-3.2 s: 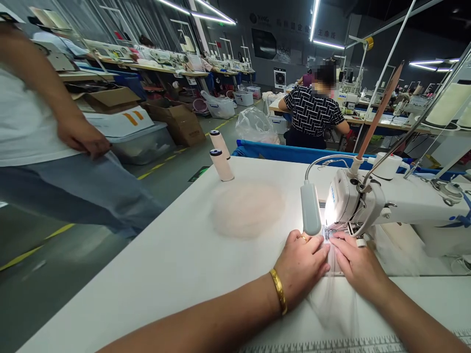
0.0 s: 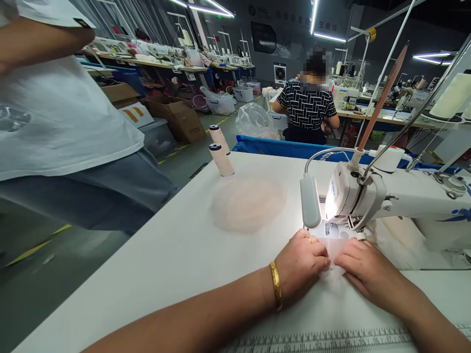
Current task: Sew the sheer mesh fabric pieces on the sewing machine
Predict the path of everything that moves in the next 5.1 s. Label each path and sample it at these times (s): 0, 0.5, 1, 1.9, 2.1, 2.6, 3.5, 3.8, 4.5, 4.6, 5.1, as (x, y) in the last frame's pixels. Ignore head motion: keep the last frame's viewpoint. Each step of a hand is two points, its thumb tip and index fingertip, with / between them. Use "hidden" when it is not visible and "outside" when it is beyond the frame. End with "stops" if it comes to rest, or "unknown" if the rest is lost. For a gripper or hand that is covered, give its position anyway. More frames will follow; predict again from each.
sheer pale pink mesh piece: (331, 261) (330, 249) (331, 248) (330, 248) (331, 248) (330, 239) (329, 250) (328, 250) (329, 250) (328, 250) (328, 243)
left hand: (326, 262)/(329, 268) (325, 247)/(327, 254) (323, 259)/(326, 264) (319, 254)/(323, 261) (320, 251)/(321, 258) (322, 237)/(319, 245) (323, 268)/(316, 261) (320, 265)/(319, 266) (316, 250)/(319, 258) (316, 257)/(319, 266) (316, 254)/(319, 259)
right hand: (344, 267)/(343, 278) (335, 261)/(329, 249) (347, 263)/(333, 268) (348, 259)/(332, 258) (348, 256)/(331, 255) (347, 248)/(331, 240) (341, 262)/(331, 263) (344, 263)/(331, 264) (348, 255)/(331, 253) (347, 260)/(329, 261) (346, 256)/(329, 255)

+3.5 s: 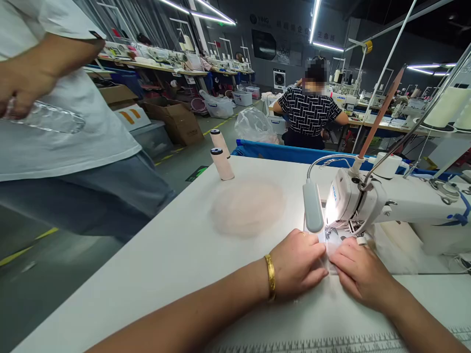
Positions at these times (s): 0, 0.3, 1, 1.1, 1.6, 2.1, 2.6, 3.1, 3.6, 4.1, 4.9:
sheer pale pink mesh piece: (330, 255) (329, 255) (329, 255) (328, 255) (328, 248) (327, 238) (318, 243) (311, 258) (327, 258) stops
left hand: (324, 274)/(316, 266) (321, 270)/(320, 271) (316, 255)/(319, 263) (316, 262)/(319, 271) (316, 259)/(319, 264) (320, 242)/(320, 247) (317, 267)/(312, 257) (301, 240)/(302, 240) (318, 252)/(322, 254) (323, 259)/(331, 257) (321, 257)/(326, 258)
right hand: (341, 267)/(331, 268) (344, 268)/(331, 269) (348, 260)/(331, 258) (347, 265)/(330, 266) (346, 261)/(329, 260) (346, 249)/(330, 235) (335, 265)/(316, 252) (328, 304)/(311, 309) (334, 261)/(331, 263) (336, 262)/(325, 265) (337, 262)/(330, 272)

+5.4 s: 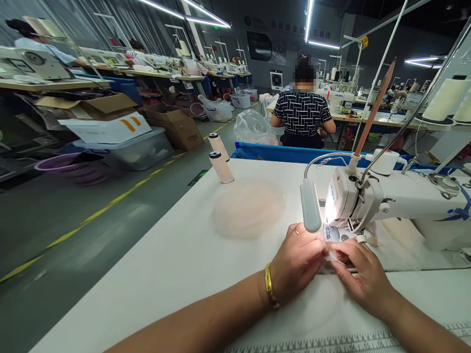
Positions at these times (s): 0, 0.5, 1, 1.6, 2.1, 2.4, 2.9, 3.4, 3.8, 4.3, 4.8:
sheer pale pink mesh piece: (331, 256) (329, 259) outside (335, 275) (331, 278) (334, 274) (336, 271) (333, 258) (337, 243) (332, 256) (332, 253)
left hand: (319, 252)/(326, 259) (326, 258)/(336, 255) (358, 350)/(351, 350) (328, 256)/(326, 263) (329, 260)/(326, 260) (330, 264)/(328, 253) (331, 265)/(330, 251) (327, 259)/(330, 252) (324, 254)/(330, 250) (327, 260)/(328, 267) (323, 251)/(325, 258)
right hand: (337, 261)/(331, 254) (340, 260)/(333, 263) (364, 332)/(369, 346) (334, 248)/(338, 252) (337, 257)/(327, 258) (342, 250)/(328, 248) (342, 247)/(328, 239) (336, 277)/(331, 265) (347, 247)/(340, 254) (337, 282)/(342, 279) (336, 266)/(334, 265)

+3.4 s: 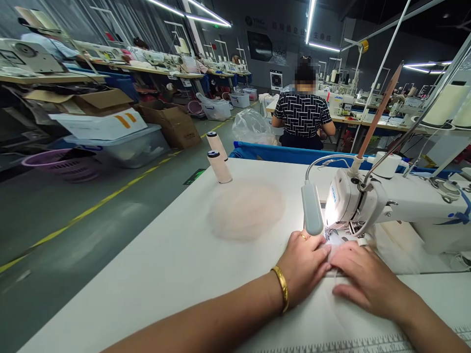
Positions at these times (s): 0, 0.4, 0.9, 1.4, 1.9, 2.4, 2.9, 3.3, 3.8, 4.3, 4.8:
sheer pale pink mesh piece: (333, 261) (337, 246) (332, 259) (332, 256) (331, 254) (329, 250) (330, 245) (328, 238) (328, 254) (330, 253) (327, 245)
left hand: (327, 262)/(330, 255) (323, 257)/(330, 253) (327, 263)/(327, 271) (322, 253)/(325, 261) (321, 251)/(321, 262) (320, 249)/(320, 258) (321, 243)/(322, 247) (324, 254)/(311, 252) (322, 267)/(316, 268) (322, 264)/(322, 269) (314, 258)/(321, 263)
right hand: (335, 281)/(331, 269) (348, 250)/(340, 258) (337, 286)/(342, 282) (336, 270)/(334, 268) (346, 259)/(337, 268) (347, 258)/(336, 265) (348, 250)/(333, 251) (351, 254)/(335, 247) (346, 264)/(332, 267) (347, 262)/(329, 262) (347, 260)/(327, 258)

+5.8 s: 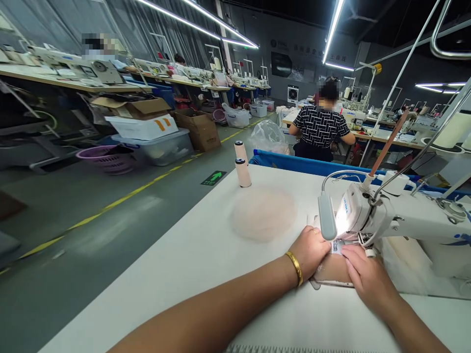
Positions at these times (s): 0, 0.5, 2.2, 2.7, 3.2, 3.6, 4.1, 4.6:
sheer pale pink mesh piece: (335, 247) (301, 288) hidden hidden hidden hidden hidden hidden
sheer pale pink mesh piece: hidden hidden (402, 251) (366, 301) (339, 298) (336, 318) (329, 285) (342, 297)
left hand: (326, 246)/(323, 255) (294, 304)/(293, 288) unknown
right hand: (351, 259)/(339, 253) (309, 287)/(316, 289) (410, 246)/(403, 255) (388, 300)/(380, 305) (396, 275)/(387, 257) (346, 292)/(335, 277) (345, 281)/(342, 261) (353, 304)/(346, 285)

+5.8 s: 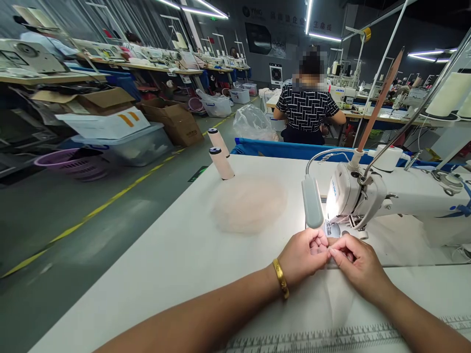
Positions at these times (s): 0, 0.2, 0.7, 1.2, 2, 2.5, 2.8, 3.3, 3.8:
left hand: (331, 255)/(324, 250) (333, 255)/(327, 250) (333, 256)/(327, 247) (326, 246)/(326, 249) (328, 246)/(325, 254) (331, 250)/(327, 250) (332, 251)/(328, 244) (334, 251)/(329, 250) (332, 246)/(337, 250)
right hand: (334, 249)/(334, 258) (334, 249)/(333, 259) (334, 249)/(335, 260) (333, 242)/(337, 251) (334, 247)/(332, 246) (335, 246)/(334, 254) (335, 247)/(333, 255) (336, 247)/(334, 255) (335, 246)/(332, 249)

